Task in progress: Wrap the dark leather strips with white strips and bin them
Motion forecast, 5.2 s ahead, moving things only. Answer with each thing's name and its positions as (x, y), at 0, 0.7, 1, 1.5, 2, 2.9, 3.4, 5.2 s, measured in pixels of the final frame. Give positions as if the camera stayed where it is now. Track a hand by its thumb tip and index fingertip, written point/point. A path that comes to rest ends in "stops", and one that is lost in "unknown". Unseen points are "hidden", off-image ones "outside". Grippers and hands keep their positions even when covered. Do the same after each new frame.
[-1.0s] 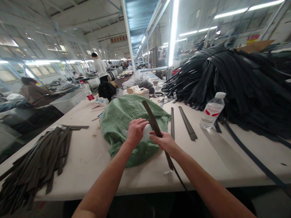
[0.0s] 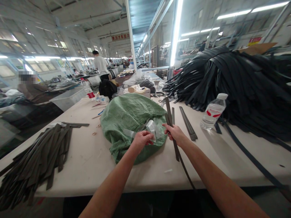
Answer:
dark leather strip: (174, 142) (170, 170) (172, 169) (170, 172) (166, 168) (150, 167) (143, 175) hidden
dark leather strip: (173, 133) (171, 157) (171, 155) (169, 156) (167, 151) (156, 164) (148, 172) (185, 149)
translucent white strip: (151, 128) (153, 132) (154, 134) (152, 134) (151, 135) (140, 148) (142, 173) hidden
left hand: (154, 134)/(153, 137) (156, 135)/(157, 139) (156, 138)/(156, 141) (155, 138)/(155, 142) (154, 139)/(153, 142) (143, 149)/(146, 146) (130, 149)/(134, 147) (9, 204)/(12, 198)
right hand: (164, 123)/(163, 127) (165, 161)/(162, 171) (165, 158)/(162, 168) (163, 162)/(161, 172) (162, 159)/(157, 164) (154, 172)/(151, 179) (145, 178)/(144, 186) (179, 157)/(178, 157)

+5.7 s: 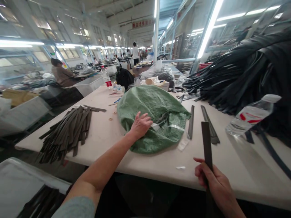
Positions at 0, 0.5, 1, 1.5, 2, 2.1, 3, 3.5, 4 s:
dark leather strip: (208, 157) (197, 139) (176, 134) (183, 139) (194, 179) (190, 178) (180, 170) (177, 171) (169, 157)
translucent white strip: (155, 126) (166, 137) (164, 144) (159, 138) (155, 134) (157, 135) (157, 138) (159, 139) (163, 142)
left hand: (150, 126)/(154, 124) (161, 131)/(167, 130) (149, 125)/(143, 131) (166, 150)/(166, 154) (160, 137)/(165, 139) (161, 138)/(167, 139) (163, 140)/(164, 142) (166, 144)/(168, 146) (172, 157)/(177, 160)
right hand: (200, 162)/(195, 159) (183, 146)/(178, 137) (165, 135)/(166, 138) (183, 134)/(172, 138) (196, 184)/(191, 189) (192, 184)/(188, 190) (181, 175)/(177, 178) (177, 174)/(176, 181) (176, 174)/(174, 185)

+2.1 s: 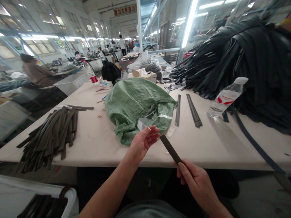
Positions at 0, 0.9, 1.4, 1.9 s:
dark leather strip: (176, 159) (168, 154) (165, 155) (157, 144)
translucent white strip: (145, 125) (145, 128) (147, 129) (151, 131)
left hand: (148, 127)/(154, 128) (150, 129)/(152, 131) (153, 132)/(156, 134) (159, 143)/(165, 145)
right hand: (178, 163)/(175, 169) (168, 158)/(166, 161) (165, 157)/(165, 164) (164, 158)/(163, 167)

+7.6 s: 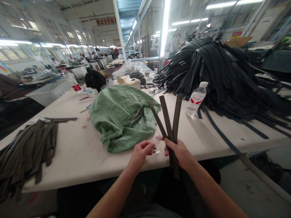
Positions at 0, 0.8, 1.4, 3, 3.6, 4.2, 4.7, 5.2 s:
dark leather strip: (161, 128) (173, 142) (163, 152) (134, 149) (122, 158) outside hidden hidden
dark leather strip: (168, 126) (185, 137) (167, 150) (140, 142) (124, 150) hidden hidden (162, 133)
dark leather strip: (176, 124) (202, 137) (176, 153) (148, 139) (132, 142) hidden hidden (175, 125)
translucent white strip: (156, 142) (139, 125) (139, 124) (132, 149) (120, 160) hidden hidden hidden
left hand: (154, 143)/(155, 147) (142, 125)/(143, 127) (142, 126)/(145, 127) (122, 133)/(125, 133) (113, 144)/(119, 145) outside outside (110, 124)/(113, 124)
right hand: (165, 138)/(159, 139) (180, 156)/(178, 161) (175, 168)/(177, 178) (140, 160)/(142, 165) (125, 165)/(129, 172) unknown

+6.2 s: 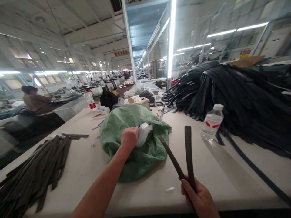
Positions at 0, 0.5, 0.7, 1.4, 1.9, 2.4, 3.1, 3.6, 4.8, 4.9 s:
dark leather strip: (176, 165) (179, 166) (182, 165) (176, 152) (157, 138) (163, 136) (186, 155) (178, 180) (155, 160) (153, 168)
dark leather strip: (189, 159) (190, 158) (194, 159) (190, 144) (163, 129) (170, 130) (204, 151) (186, 198) (178, 165) (169, 170)
translucent white strip: hidden hidden hidden (145, 153) (148, 148) (147, 134) (154, 141) (151, 142) (148, 149) (147, 159)
bunch of white strips: (144, 133) (154, 145) (156, 147) (154, 152) stops
left hand: (139, 130)/(138, 130) (146, 150)/(145, 151) (147, 149)/(144, 152) (146, 142)/(145, 144) (155, 140)/(155, 141) (151, 121)/(150, 125) (158, 142)/(159, 147) (151, 141)/(153, 143) (161, 168)/(165, 166) (152, 161)/(156, 159)
right hand: (181, 178)/(181, 188) (182, 177)/(181, 182) (184, 175)/(182, 180) (180, 165)/(173, 160) (161, 144)/(158, 143) (164, 135)/(161, 140) (186, 159)/(179, 154) (195, 215)/(188, 198) (168, 186)/(168, 191) (166, 189)/(168, 200)

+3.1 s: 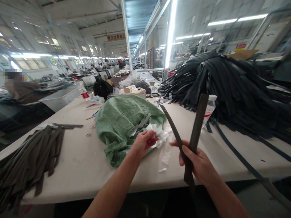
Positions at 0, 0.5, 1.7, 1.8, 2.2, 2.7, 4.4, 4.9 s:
dark leather strip: (179, 140) (171, 162) (151, 146) (149, 153) (147, 159) (140, 163) hidden hidden
dark leather strip: (196, 136) (177, 176) (172, 149) (163, 153) (161, 157) (153, 158) (203, 154) (200, 158)
translucent white strip: (151, 129) (147, 130) (144, 136) (143, 145) (145, 157) (142, 167) hidden hidden
left hand: (154, 130)/(155, 134) (147, 129)/(149, 131) (156, 152)/(160, 150) (148, 147)/(152, 144) (138, 145)/(142, 142) (136, 156)/(140, 154) unknown
right hand: (179, 143)/(173, 140) (183, 188)/(178, 176) (162, 167)/(161, 171) (160, 169)/(161, 178) (156, 172)/(157, 180) (147, 176)/(146, 170) (188, 158)/(186, 157) (192, 159)/(188, 157)

